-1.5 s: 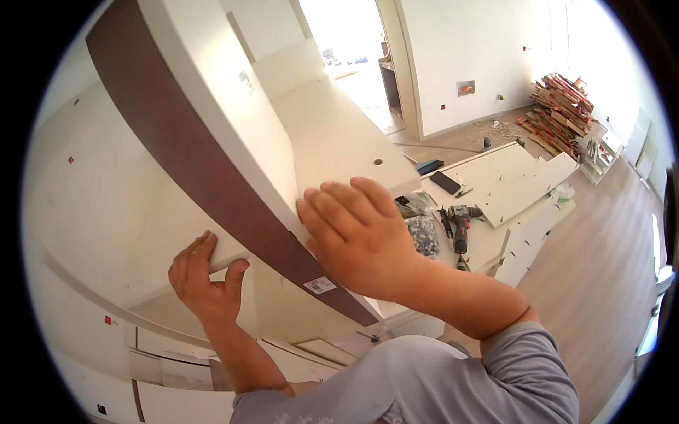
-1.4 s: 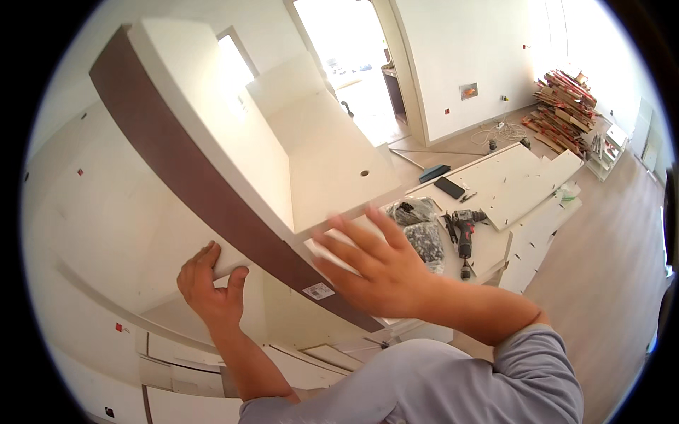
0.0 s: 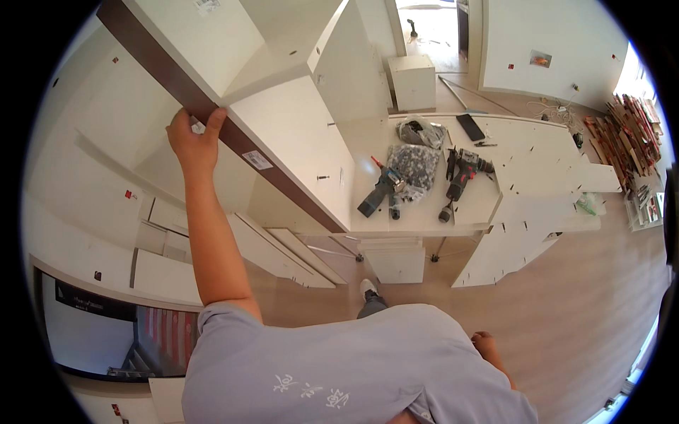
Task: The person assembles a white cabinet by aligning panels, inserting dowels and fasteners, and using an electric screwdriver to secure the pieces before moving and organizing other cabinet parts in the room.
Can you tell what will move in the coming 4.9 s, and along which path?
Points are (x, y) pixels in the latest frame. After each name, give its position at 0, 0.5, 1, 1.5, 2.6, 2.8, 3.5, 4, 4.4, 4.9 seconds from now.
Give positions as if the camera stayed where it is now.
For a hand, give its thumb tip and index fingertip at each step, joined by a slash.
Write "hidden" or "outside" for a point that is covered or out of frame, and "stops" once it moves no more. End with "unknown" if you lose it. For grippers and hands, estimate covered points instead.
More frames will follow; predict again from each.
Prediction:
left hand: (228, 107)/(202, 106) (217, 99)/(197, 104) (223, 113)/(193, 100) (239, 123)/(204, 103) (238, 118)/(203, 106) (225, 117)/(196, 108) (222, 114)/(194, 102) (221, 115)/(195, 101) (224, 113)/(194, 101) (236, 112)/(205, 100)

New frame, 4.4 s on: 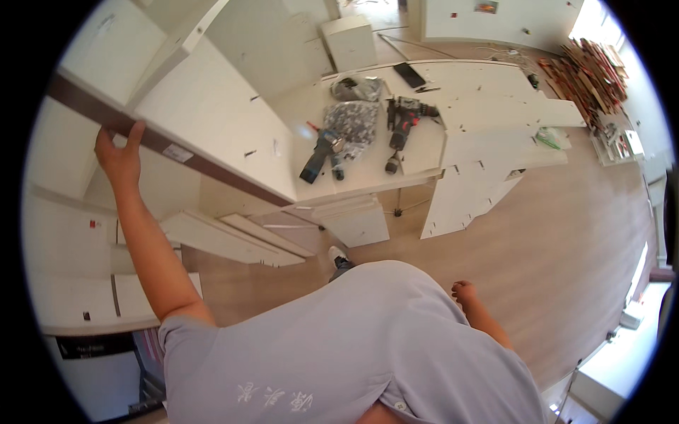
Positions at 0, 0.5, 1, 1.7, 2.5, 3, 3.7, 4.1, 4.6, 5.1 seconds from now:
white panel with a dark groove along one edge: (228, 242) (228, 242) (228, 242) (228, 242) (218, 263) (238, 271) (336, 294) (415, 300) (459, 296) (459, 300)
left hand: (139, 122)/(113, 120) (146, 118)/(120, 115) (152, 118)/(121, 112) (178, 221)/(166, 207) (183, 267)/(176, 255) (211, 282)/(201, 273) (293, 300)/(283, 288) (395, 309)/(388, 295) (450, 304)/(446, 291) (431, 306)/(427, 297)
right hand: (453, 285)/(452, 284) (455, 282)/(454, 280) (444, 273)/(444, 269) (410, 319)/(412, 315) (393, 317)/(396, 314) (381, 310)/(384, 306) (359, 315)/(364, 294) (440, 328)/(444, 313) (488, 322)/(494, 311) (486, 333)/(492, 322)

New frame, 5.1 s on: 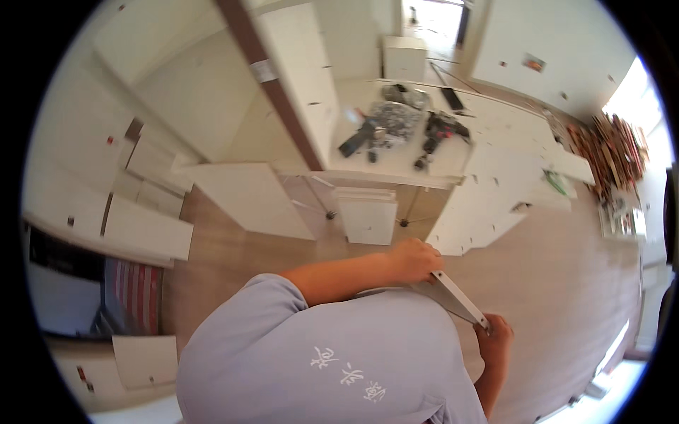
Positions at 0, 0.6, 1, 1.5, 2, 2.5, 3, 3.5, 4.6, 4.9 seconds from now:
white panel with a dark groove along one edge: (451, 298) (375, 237) (335, 209) (341, 191) (348, 184) (352, 185) (357, 180) stops
long narrow white board: (539, 159) (539, 159) (539, 159) (539, 159) (539, 159) (539, 159) (539, 159) (539, 159) (568, 146) (616, 154)
left hand: (431, 282)/(430, 272) (339, 227)/(339, 214) (308, 199)/(307, 186) (311, 165)/(315, 147) (344, 159)/(336, 132) (356, 158)/(347, 132) (415, 214)/(418, 201) (411, 298)/(402, 297) (416, 283)/(407, 282) (393, 255)/(387, 253)
right hand: (475, 327)/(482, 317) (409, 242)/(412, 231) (372, 207)/(374, 195) (400, 256)/(406, 248) (431, 329)/(430, 332) (499, 311)/(496, 312) (531, 254)/(528, 254) (536, 171)/(531, 174) (568, 158)/(568, 163) (614, 172)/(614, 172)

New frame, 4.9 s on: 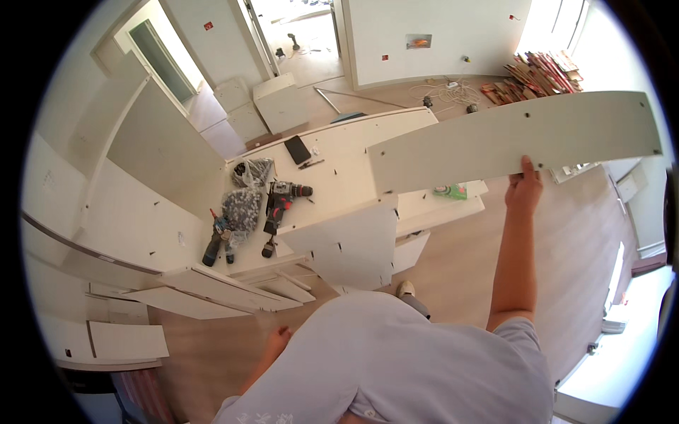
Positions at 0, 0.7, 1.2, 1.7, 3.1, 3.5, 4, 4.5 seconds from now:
long narrow white board: (520, 136) (581, 353) (469, 330) (396, 327) (395, 315) (404, 309) (401, 301) (400, 300)
wide white panel with protruding pins: (350, 247) (350, 247) (350, 247) (350, 247) (351, 243) (370, 266) (382, 270) (380, 270)
left hand: (290, 331)/(288, 328) (309, 315)/(309, 309) (354, 311)/(361, 290) (382, 350)/(392, 348) (320, 238)/(319, 217) (334, 275)/(326, 264) (339, 288)/(333, 278) (340, 286)/(333, 276)
right hand: (524, 159)/(526, 158) (586, 379)/(584, 368) (502, 330)/(496, 324) (411, 321)/(404, 320) (407, 333)/(411, 325) (423, 322)/(430, 315) (423, 310)/(431, 306) (421, 309)/(430, 305)

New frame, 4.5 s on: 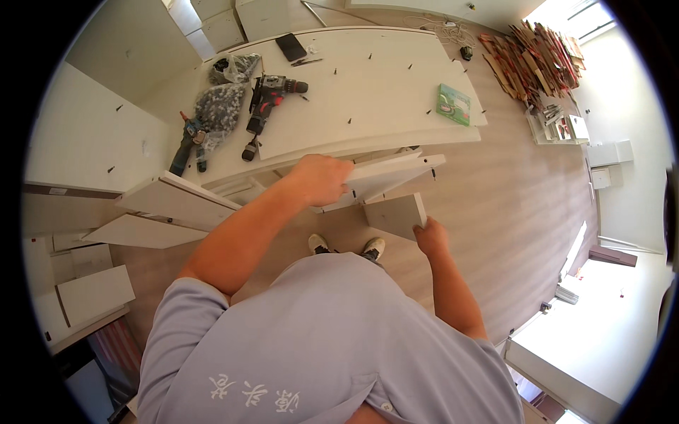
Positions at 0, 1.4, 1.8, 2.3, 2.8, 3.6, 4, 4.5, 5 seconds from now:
long narrow white board: (398, 215) (385, 240) (402, 238) (433, 222) (440, 186) (409, 166) (411, 159) stops
wide white panel with protruding pins: (377, 180) (350, 199) (344, 188) (342, 193) (346, 224) (389, 213) (396, 219) (383, 201) (362, 195)
left hand: (346, 190)/(337, 178) (317, 219)/(314, 201) (307, 210)/(302, 193) (305, 217)/(302, 208) (309, 245)/(307, 231) (364, 240)/(352, 236) (367, 244)/(353, 242) (360, 226)/(346, 219) (332, 226)/(310, 205)
right hand: (416, 227)/(423, 224) (377, 278)/(384, 261) (404, 269)/(408, 258) (439, 234)/(438, 242) (445, 174)/(440, 183) (413, 117)/(407, 136) (428, 167)/(420, 172) (421, 196)/(417, 175) (407, 190)/(406, 180)

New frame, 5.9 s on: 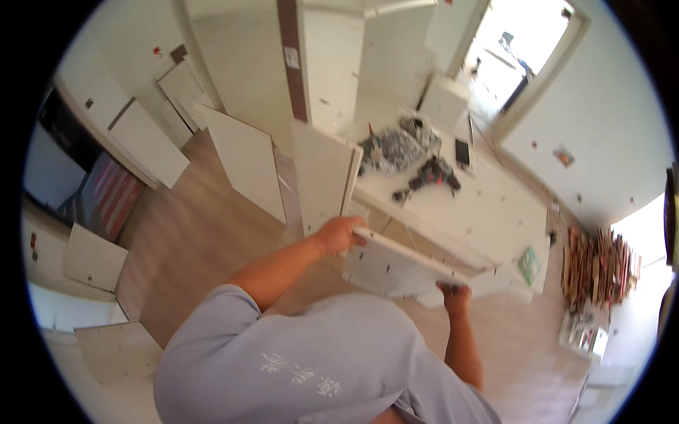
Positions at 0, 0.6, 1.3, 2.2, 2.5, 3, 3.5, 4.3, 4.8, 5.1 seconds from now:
wide white panel with protruding pins: (398, 268) (392, 260) (402, 249) (411, 225) (406, 222) (403, 227) stops
left hand: (364, 245)/(363, 232) (359, 232)/(358, 222) (329, 257)/(328, 245) (312, 298)/(306, 292) (283, 319)/(278, 314) (311, 296)/(308, 291) (247, 300)/(245, 298) (247, 307)/(245, 305) (255, 309)/(253, 308) (255, 310)/(253, 311)
right hand: (439, 284)/(445, 282) (434, 275)/(441, 271) (444, 262)/(451, 258) (450, 230)/(455, 228) (444, 234)/(451, 229) (409, 359)/(414, 360) (377, 324)/(380, 321) (369, 342)/(373, 340) (383, 361)/(383, 360) (385, 327)/(386, 327)

